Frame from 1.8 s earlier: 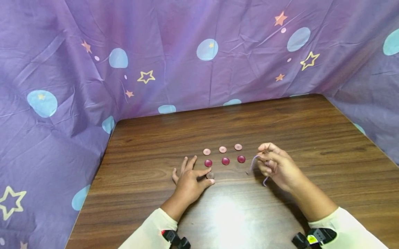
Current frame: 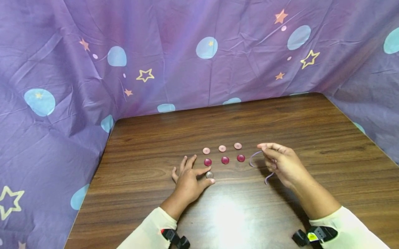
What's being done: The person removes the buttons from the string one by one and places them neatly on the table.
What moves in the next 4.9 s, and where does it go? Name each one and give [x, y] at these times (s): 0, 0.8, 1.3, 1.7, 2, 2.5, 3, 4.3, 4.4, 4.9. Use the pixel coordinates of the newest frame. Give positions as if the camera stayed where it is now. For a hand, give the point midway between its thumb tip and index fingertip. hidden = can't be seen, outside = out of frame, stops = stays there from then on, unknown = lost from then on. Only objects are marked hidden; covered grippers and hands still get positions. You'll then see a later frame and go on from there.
purple string: [262, 151] [265, 147] [263, 150] [262, 151] [260, 154] [256, 157] [254, 159] [248, 167] stops
gray button: hidden hidden [257, 148] [255, 150] [252, 153] [249, 156] [245, 159] [237, 168] stops
right hand: [263, 147] [265, 147] [261, 149] [259, 149] [256, 152] [254, 156] [252, 159] [246, 168] stops

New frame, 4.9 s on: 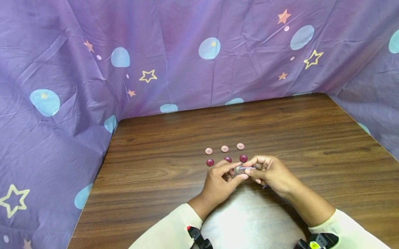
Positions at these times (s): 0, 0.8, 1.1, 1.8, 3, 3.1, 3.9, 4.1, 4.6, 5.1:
purple string: [250, 168] [248, 164] [249, 164] [254, 164] [257, 159] [257, 159] [268, 157] [269, 156] [270, 156] [272, 156]
gray button: [239, 170] [237, 169] [236, 169] [235, 168] [229, 166] [229, 167] [224, 165] [224, 165] stops
left hand: [249, 170] [246, 169] [246, 168] [245, 168] [238, 165] [238, 165] [232, 164] stops
right hand: [248, 169] [250, 164] [251, 164] [253, 165] [261, 159] [261, 159] [265, 157] [266, 157] [267, 156] [269, 156]

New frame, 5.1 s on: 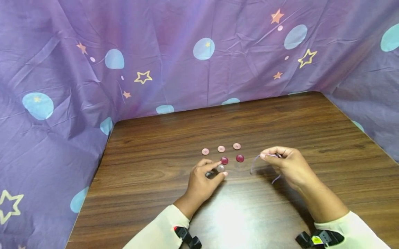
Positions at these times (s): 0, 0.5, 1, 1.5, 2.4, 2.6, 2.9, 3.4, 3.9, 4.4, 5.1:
gray button: [220, 168] [219, 168] [221, 171] [224, 174] stops
left hand: [229, 167] [228, 167] [229, 169] [232, 173] stops
right hand: [265, 155] [266, 155] [268, 155] [271, 151] [275, 152] [275, 150] [274, 150] [274, 150] [274, 148] [274, 148] [277, 149]

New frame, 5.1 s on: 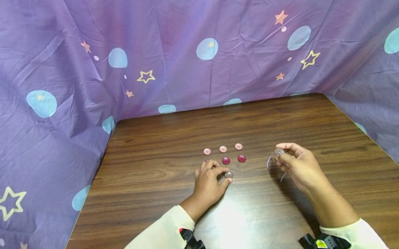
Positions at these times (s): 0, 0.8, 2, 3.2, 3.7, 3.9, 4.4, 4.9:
purple string: [271, 158] [270, 160] [267, 158] [269, 155] [262, 159] [259, 161] [252, 168] [245, 174]
gray button: [279, 152] [276, 151] [275, 152] [264, 154] [257, 158] [255, 160] [247, 168] [240, 174]
left hand: [235, 174] [235, 173] [235, 171] [237, 167] [239, 169] [240, 169] [242, 171] [244, 174]
right hand: [280, 150] [276, 150] [277, 150] [268, 152] [262, 157] [260, 160] [253, 167] [248, 173]

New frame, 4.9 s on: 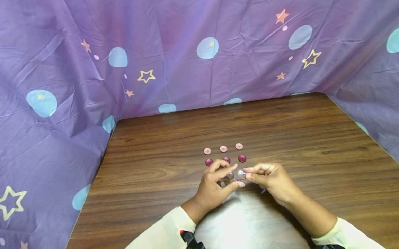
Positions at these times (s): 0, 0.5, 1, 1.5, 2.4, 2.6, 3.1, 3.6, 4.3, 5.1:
purple string: [246, 174] [244, 177] [243, 176] [244, 175] [248, 169] [250, 166] [256, 161] [265, 153] stops
right hand: [248, 173] [247, 175] [247, 176] [250, 174] [256, 167] [258, 164] [264, 157] [271, 151] stops

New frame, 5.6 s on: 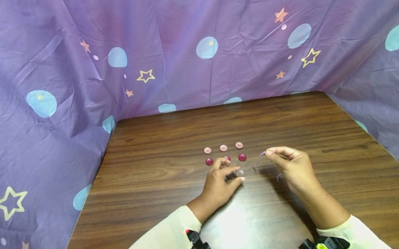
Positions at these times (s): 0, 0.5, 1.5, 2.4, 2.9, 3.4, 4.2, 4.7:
purple string: [264, 153] [264, 153] [277, 144] [282, 142] stops
gray button: [239, 173] [241, 171] [244, 171] stops
left hand: [247, 172] [248, 170] [252, 170] stops
right hand: [269, 151] [269, 152] [282, 143] [287, 140] stops

